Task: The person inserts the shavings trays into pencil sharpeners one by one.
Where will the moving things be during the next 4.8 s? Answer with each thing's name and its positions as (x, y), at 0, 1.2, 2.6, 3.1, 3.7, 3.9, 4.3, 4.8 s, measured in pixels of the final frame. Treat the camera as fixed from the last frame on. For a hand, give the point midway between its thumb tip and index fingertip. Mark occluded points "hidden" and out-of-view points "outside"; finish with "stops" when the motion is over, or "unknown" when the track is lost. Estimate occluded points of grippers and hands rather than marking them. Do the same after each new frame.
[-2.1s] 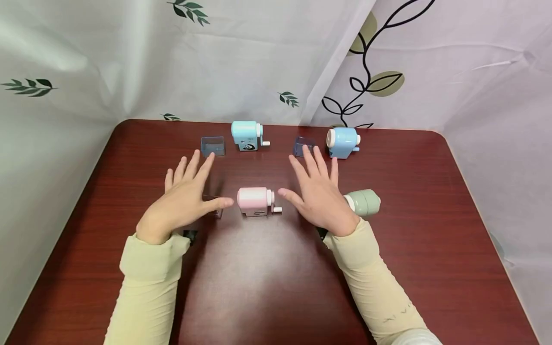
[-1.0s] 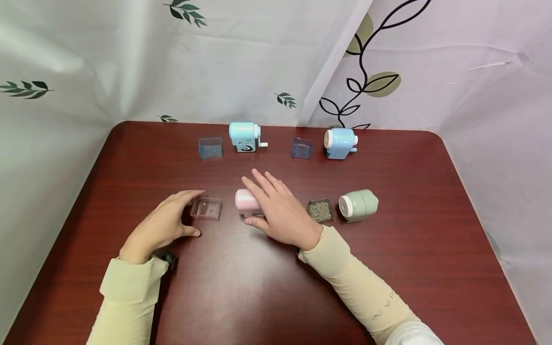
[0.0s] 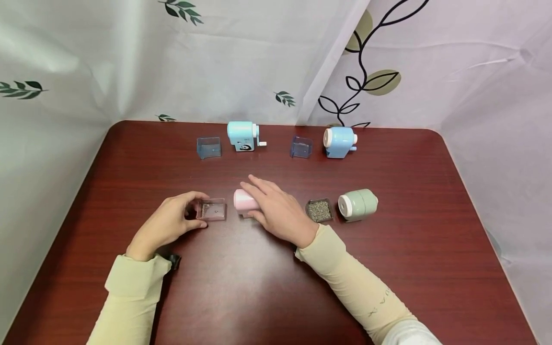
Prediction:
clear pink shavings tray: (213, 209) (223, 209) (234, 207) (237, 209) (238, 210) (239, 211) (241, 211) (243, 212)
left hand: (201, 214) (212, 213) (225, 208) (230, 209) (233, 210) (233, 210) (235, 209) (238, 208)

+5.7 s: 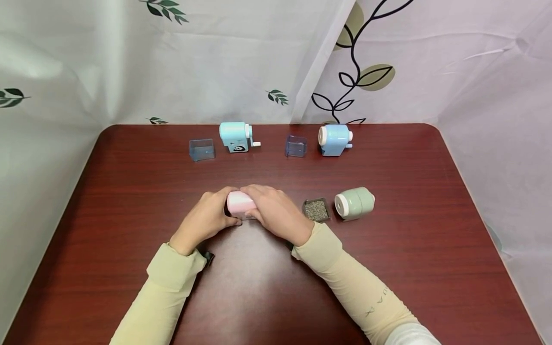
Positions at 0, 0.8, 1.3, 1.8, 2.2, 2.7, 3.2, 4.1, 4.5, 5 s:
dark tray filled with shavings: (316, 211) (316, 211) (316, 211) (316, 211) (316, 211) (316, 211) (314, 209) (316, 210) (322, 211) (329, 210)
left hand: (234, 208) (228, 193) (283, 200) (313, 213) (308, 213) (308, 213) (306, 211) (307, 212) (315, 213) (321, 212)
right hand: (237, 203) (280, 189) (320, 176) (339, 184) (342, 197) (341, 202) (343, 203) (349, 204) stops

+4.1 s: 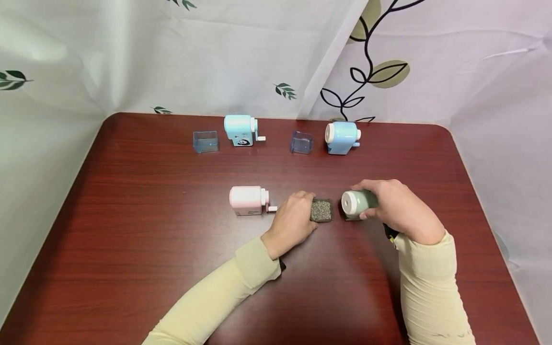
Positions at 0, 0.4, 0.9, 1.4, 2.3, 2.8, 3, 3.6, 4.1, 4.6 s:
dark tray filled with shavings: (321, 210) (327, 212) (334, 210) (335, 210) (338, 209) (340, 210) (340, 210) (344, 213) hidden hidden
left hand: (311, 211) (319, 212) (326, 212) (327, 210) (333, 208) (336, 209) (337, 210) (342, 212) (344, 212) (346, 209)

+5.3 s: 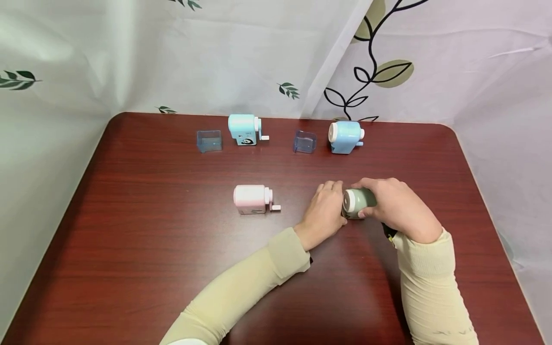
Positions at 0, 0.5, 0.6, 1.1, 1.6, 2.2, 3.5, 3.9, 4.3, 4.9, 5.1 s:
clear blue shavings tray: (210, 141) (210, 141) (210, 141) (210, 141) (210, 141) (210, 141) (209, 137) (213, 136) (218, 136) (227, 135) (227, 135)
left hand: (344, 204) (332, 184) (317, 170) (211, 117) (194, 137) (195, 141) (194, 138) (199, 136) (204, 135) (213, 134) (213, 133)
right hand: (355, 204) (350, 194) (348, 187) (310, 146) (264, 126) (231, 104) (233, 122) (238, 121) stops

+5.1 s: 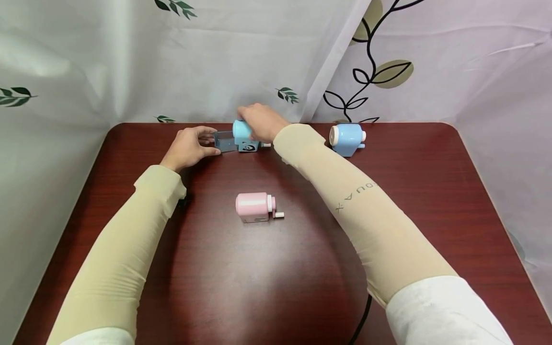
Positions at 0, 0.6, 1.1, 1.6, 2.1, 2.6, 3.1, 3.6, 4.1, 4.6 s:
left hand: (212, 140) (212, 139) (212, 140) (212, 140) (213, 140) (217, 138) (221, 138) (224, 139) stops

